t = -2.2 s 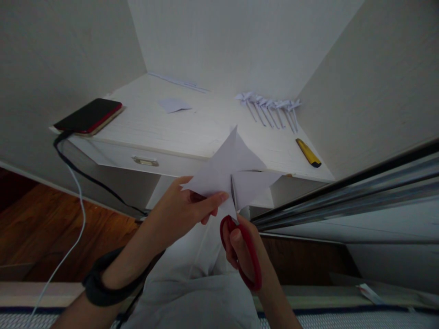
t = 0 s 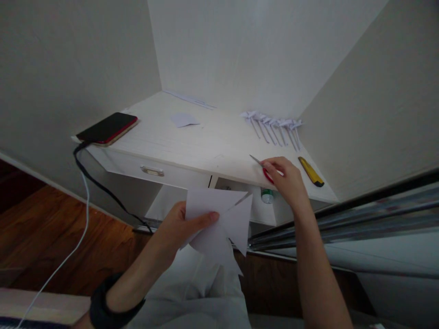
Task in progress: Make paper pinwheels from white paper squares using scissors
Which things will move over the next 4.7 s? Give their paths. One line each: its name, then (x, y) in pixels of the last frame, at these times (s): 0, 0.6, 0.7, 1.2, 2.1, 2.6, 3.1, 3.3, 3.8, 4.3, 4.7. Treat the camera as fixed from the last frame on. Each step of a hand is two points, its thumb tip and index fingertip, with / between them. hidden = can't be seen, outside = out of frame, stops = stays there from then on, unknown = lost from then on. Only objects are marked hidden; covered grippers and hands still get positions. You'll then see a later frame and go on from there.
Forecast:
white paper square with diagonal slits: (221, 224) (219, 226) (218, 227) (217, 229) (215, 235) (220, 239) (220, 239) (221, 242) (221, 239) (224, 240) (224, 235)
left hand: (223, 220)/(217, 215) (221, 219)/(218, 220) (221, 219)/(218, 220) (221, 221)/(217, 222) (223, 220)/(222, 216) (226, 216)/(226, 215) (228, 212)/(226, 214) (224, 212)/(222, 215) (224, 212)/(222, 216) (227, 213)/(226, 213) (223, 209)/(225, 214)
right hand: (266, 164)/(261, 166) (238, 213)/(234, 207) (236, 218)/(232, 209) (232, 213)/(228, 207) (227, 210)/(216, 190) (231, 206)/(227, 209) (230, 204)/(226, 205) (232, 200)/(228, 205) (230, 210)/(230, 207) (230, 204)/(232, 211) (230, 205)/(231, 211)

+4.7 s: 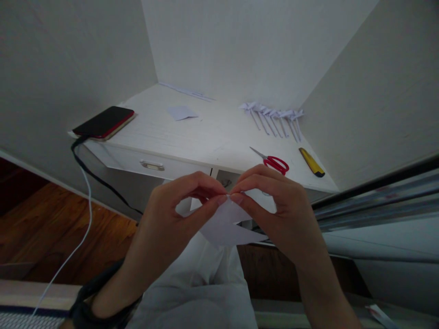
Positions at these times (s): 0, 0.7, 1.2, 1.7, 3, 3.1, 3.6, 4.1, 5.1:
white paper square with diagonal slits: (225, 223) (223, 220) (224, 222) (222, 219) (233, 216) (241, 235) (244, 248) (240, 247) (240, 270)
left hand: (223, 198)/(226, 203) (219, 198)/(221, 200) (218, 199)/(221, 201) (218, 199)/(219, 201) (221, 203)/(222, 206) (225, 210)/(225, 216) (230, 216)/(231, 224) (229, 213)/(232, 222) (234, 218)/(238, 231)
right hand: (231, 194)/(231, 200) (228, 193)/(227, 195) (226, 195)/(224, 197) (226, 196)/(225, 197) (297, 189)/(255, 209) (302, 172)/(279, 199) (229, 223)/(237, 221) (232, 216)/(237, 217) (236, 224)/(236, 228)

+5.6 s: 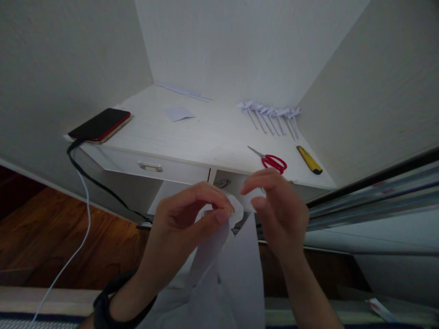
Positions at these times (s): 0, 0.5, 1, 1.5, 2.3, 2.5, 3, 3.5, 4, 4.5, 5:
red-handled scissors: (268, 160) (266, 159) (257, 159) (240, 186) (237, 207) (238, 208) (244, 201) (261, 184) (237, 194) (273, 187) (286, 188)
white paper square with diagonal slits: (232, 270) (242, 241) (226, 254) (226, 262) (232, 275) (232, 275) (238, 284) (217, 272) (231, 258) (231, 249) (224, 214)
left hand: (230, 210)/(233, 215) (220, 192)/(218, 196) (214, 195)/(212, 199) (214, 201)/(212, 206) (206, 203)/(204, 211) (207, 203)/(204, 211) (205, 203)/(205, 206) (221, 206)/(221, 206) (225, 209)/(227, 205) (219, 202)/(221, 195) (195, 195)/(193, 186)
right hand: (254, 187)/(248, 188) (274, 158)/(273, 154) (259, 167)/(260, 157) (241, 207)/(244, 186) (228, 224)/(245, 207) (228, 222)/(248, 209) (239, 216)/(255, 204) (224, 222)/(254, 184) (227, 215)/(240, 190) (243, 208)/(259, 191) (250, 203)/(271, 187)

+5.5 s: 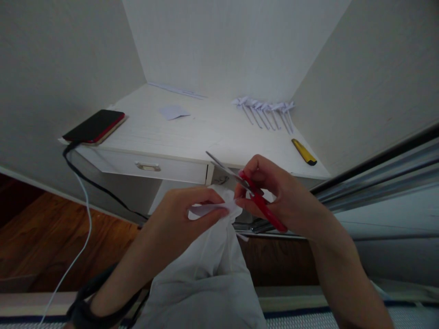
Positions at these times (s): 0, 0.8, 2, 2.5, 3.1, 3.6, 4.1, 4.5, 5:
red-handled scissors: (248, 188) (257, 178) (257, 183) (253, 190) (244, 194) (255, 180) (272, 171) (282, 176) (287, 191)
white paper square with diagonal slits: (214, 211) (218, 219) (215, 227) (218, 224) (218, 224) (230, 213) (242, 222) (228, 250) (224, 251)
left hand: (228, 208)/(227, 211) (226, 203)/(224, 216) (224, 209)/(226, 223) (223, 207)/(226, 213) (220, 208)/(224, 210) (218, 203)/(222, 201) (221, 200)/(223, 202) (236, 213)/(229, 216) (227, 209)/(229, 210)
right hand: (238, 206)/(249, 186) (231, 206)/(249, 182) (229, 212)/(249, 186) (227, 212)/(248, 184) (225, 215)/(246, 188) (225, 201)/(249, 182) (229, 206)/(254, 184) (241, 229)/(260, 185) (233, 227)/(260, 185)

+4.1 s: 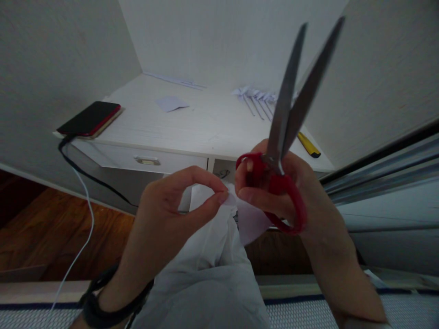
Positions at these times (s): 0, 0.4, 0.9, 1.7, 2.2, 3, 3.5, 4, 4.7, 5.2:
red-handled scissors: (277, 161) (290, 166) (295, 182) (283, 162) (251, 198) (257, 197) (265, 192) (267, 191) (278, 169) (259, 186)
white paper square with diagonal slits: (244, 216) (229, 246) (225, 247) (188, 256) (187, 257) (188, 252) (213, 207) (212, 213) (216, 219) (225, 220)
left hand: (221, 193)/(224, 195) (238, 206)/(231, 210) (228, 202)/(230, 203) (234, 198)/(233, 201) (231, 192)/(226, 192) (227, 190)/(226, 194) (227, 192)/(224, 187) (224, 184)/(226, 184) (216, 188)/(213, 179) (240, 201)/(241, 206)
right hand: (230, 200)/(257, 175) (244, 224)/(264, 176) (235, 222)/(264, 176) (242, 192)/(267, 175) (233, 210)/(252, 193) (233, 204)/(252, 192) (230, 219)/(248, 188) (236, 218)/(251, 186) (250, 190)/(269, 172) (239, 199)/(256, 178)

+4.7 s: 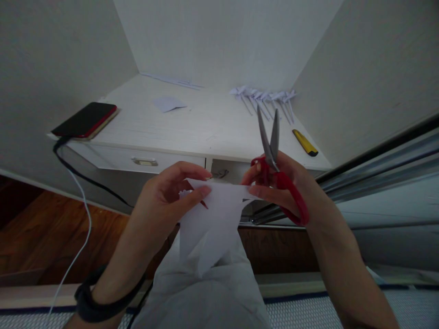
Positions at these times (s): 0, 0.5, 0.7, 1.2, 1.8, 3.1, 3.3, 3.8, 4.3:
red-handled scissors: (274, 168) (255, 185) (275, 164) (264, 178) (270, 177) (286, 165) (295, 168) (314, 191) (297, 189)
white paper square with diagonal slits: (213, 219) (221, 220) (228, 240) (229, 234) (229, 237) (246, 276) (248, 275) (248, 280) (238, 267)
left hand: (212, 188)/(209, 179) (236, 200)/(237, 206) (235, 198)/(234, 207) (237, 201)/(234, 211) (231, 202)/(231, 209) (245, 210)/(234, 214) (248, 210)/(231, 213) (247, 213)/(236, 213) (248, 212)/(244, 215)
right hand: (247, 189)/(266, 171) (235, 198)/(252, 177) (241, 189)/(258, 176) (238, 207)/(252, 178) (237, 206)/(256, 178) (244, 215)/(258, 172) (247, 227)/(264, 177) (251, 228)/(278, 178) (252, 219)/(266, 181)

